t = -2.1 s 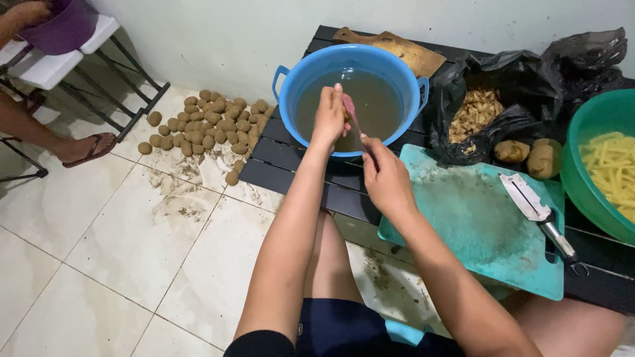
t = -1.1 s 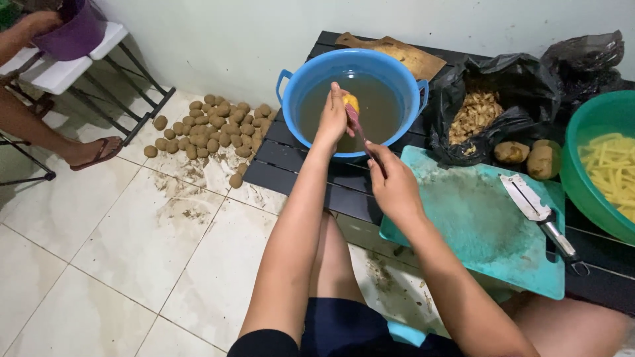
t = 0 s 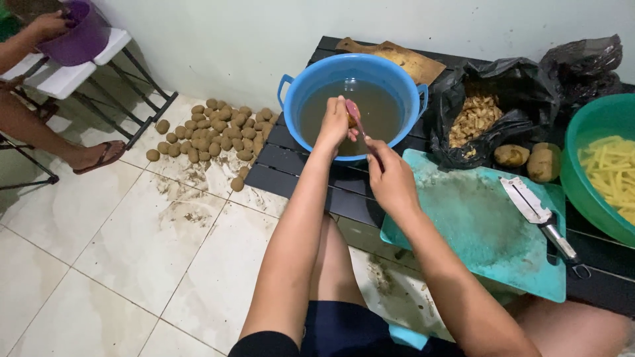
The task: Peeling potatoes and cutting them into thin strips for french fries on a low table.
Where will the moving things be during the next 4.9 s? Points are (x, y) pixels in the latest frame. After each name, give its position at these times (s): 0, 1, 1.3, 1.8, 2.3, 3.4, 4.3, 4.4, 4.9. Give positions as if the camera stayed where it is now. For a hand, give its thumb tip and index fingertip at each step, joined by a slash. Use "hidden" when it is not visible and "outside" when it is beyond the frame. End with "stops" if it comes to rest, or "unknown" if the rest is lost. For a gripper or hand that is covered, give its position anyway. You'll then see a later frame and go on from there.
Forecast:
small yellow potato: (350, 118) (353, 117) (347, 105) (353, 111) (354, 108) (348, 104) (358, 109) stops
pink toothbrush: (362, 132) (375, 124) (390, 109) (392, 124) (395, 124) (378, 119) (377, 114) (379, 110) (379, 118)
left hand: (339, 96)/(348, 105) (360, 126)/(343, 110) (358, 111)/(341, 98) (364, 115)/(352, 106) (353, 101)/(352, 104) (359, 110)/(347, 94) (369, 117)/(359, 96) stops
right hand: (372, 155)/(366, 141) (385, 129)/(382, 127) (404, 133)/(398, 118) (403, 152)/(401, 138) (404, 149)/(402, 137) (395, 147)/(389, 130) (392, 140)/(386, 129) (391, 133)/(385, 122) (390, 143)/(385, 131)

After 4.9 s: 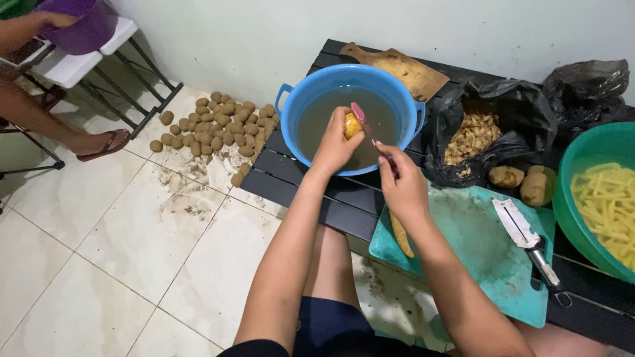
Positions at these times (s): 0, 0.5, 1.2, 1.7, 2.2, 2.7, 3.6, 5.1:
small yellow potato: (352, 125) (347, 122) (348, 122) (349, 122) (347, 118) (351, 117) (352, 110) (348, 114)
pink toothbrush: (371, 136) (371, 142) (370, 137) (370, 139) (369, 137) (378, 143) (385, 143) (375, 153)
left hand: (361, 134)/(353, 112) (355, 130)/(344, 112) (359, 130)/(347, 108) (359, 128)/(344, 111) (356, 121)/(344, 110) (365, 125)/(344, 109) (358, 117)/(347, 99) (355, 111)/(340, 96)
right hand: (382, 162)/(377, 149) (381, 167)/(377, 155) (378, 163)/(375, 150) (376, 165)/(373, 152) (376, 163)/(373, 150) (385, 171)/(382, 157) (392, 174)/(389, 160) (387, 183)/(382, 171)

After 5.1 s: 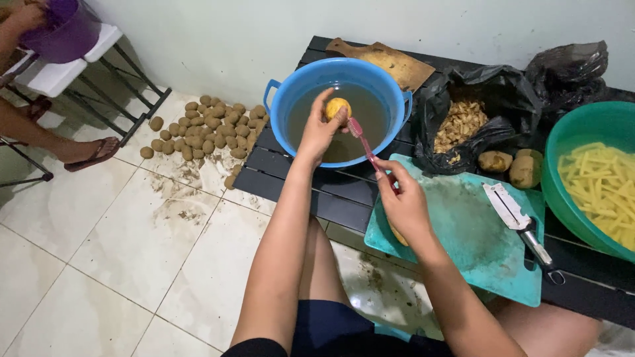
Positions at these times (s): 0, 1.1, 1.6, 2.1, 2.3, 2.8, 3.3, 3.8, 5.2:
pink toothbrush: (366, 147) (360, 147) (360, 136) (355, 132) (359, 143) (361, 138) (369, 132) (357, 147) (346, 133)
left hand: (344, 107)/(329, 92) (333, 106)/(329, 100) (333, 106)/(329, 98) (331, 104)/(330, 97) (330, 104)/(329, 97) (333, 104)/(337, 92) (350, 113)/(340, 98) (321, 98)/(335, 99) (326, 102)/(335, 103)
right hand: (380, 177)/(374, 164) (370, 171)/(365, 160) (369, 163)/(365, 152) (363, 156)/(359, 145) (369, 169)/(364, 158) (371, 166)/(368, 152) (378, 162)/(376, 147) (364, 172)/(360, 159) (356, 158)/(351, 147)

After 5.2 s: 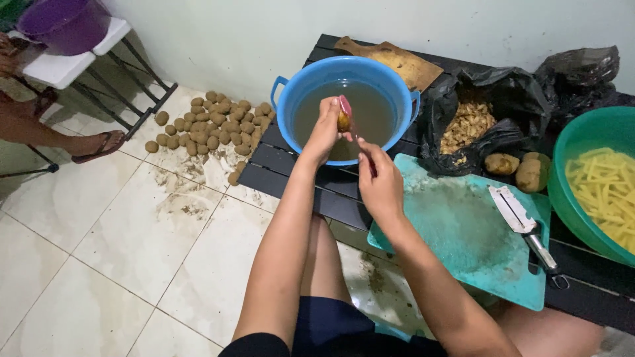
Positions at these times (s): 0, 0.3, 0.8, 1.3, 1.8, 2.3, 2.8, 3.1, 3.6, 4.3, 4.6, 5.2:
pink toothbrush: (354, 130) (361, 143) (357, 132) (357, 139) (359, 130) (360, 146) (363, 152) (375, 137) (361, 145) (363, 140) (363, 130) (361, 123)
left hand: (334, 99)/(344, 100) (330, 97)/(339, 99) (335, 99)/(347, 100) (333, 100)/(344, 100) (338, 102)/(349, 104) (330, 96)/(343, 101) (322, 95)/(338, 101) (328, 99)/(341, 94) (329, 96)/(337, 98) (335, 98)/(340, 101) stops
right hand: (363, 156)/(359, 145) (370, 167)/(366, 156) (365, 157)/(361, 145) (367, 165)/(363, 154) (368, 154)/(365, 145) (369, 172)/(365, 161) (374, 178)/(370, 168) (383, 166)/(379, 151) (368, 171)/(365, 160) (368, 166)/(366, 155) (369, 157)/(366, 146) (368, 151)/(365, 140)

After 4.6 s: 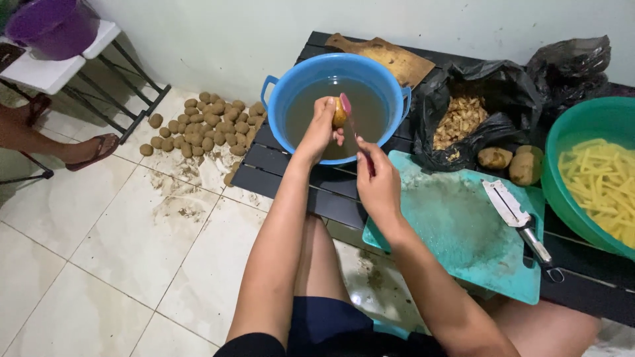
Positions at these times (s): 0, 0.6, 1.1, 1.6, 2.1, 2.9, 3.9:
small yellow potato: (338, 112) (340, 115) (326, 107) hidden hidden (332, 107) (342, 113)
pink toothbrush: (354, 129) (352, 122) (361, 142) (367, 136) (366, 136) (362, 117) (359, 137)
left hand: (329, 99)/(335, 100) (330, 99)/(336, 99) (317, 95)/(324, 96) (350, 132)/(335, 124) (346, 138)/(335, 128) (322, 87)/(332, 93) (334, 94)/(342, 100)
right hand: (361, 156)/(358, 146) (359, 150)/(356, 140) (372, 171)/(368, 160) (376, 141)/(374, 140) (379, 143)/(376, 137) (375, 146)/(370, 127) (369, 164)/(365, 153)

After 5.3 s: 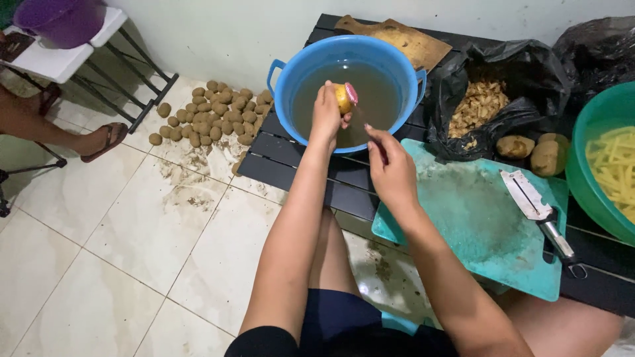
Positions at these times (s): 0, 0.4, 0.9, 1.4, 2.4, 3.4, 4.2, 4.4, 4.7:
pink toothbrush: (362, 118) (363, 134) (372, 122) (378, 130) (367, 124) (370, 128) stops
left hand: (327, 82)/(341, 89) (322, 82)/(338, 88) (336, 82)/(338, 89) (325, 80)/(326, 86) (331, 85)/(328, 89) (337, 85)/(329, 89) (343, 85)/(332, 88) stops
right hand: (372, 145)/(367, 134) (376, 160)/(370, 147) (377, 152)/(374, 138) (383, 158)/(379, 143) (374, 152)/(368, 140) (381, 155)/(375, 143) stops

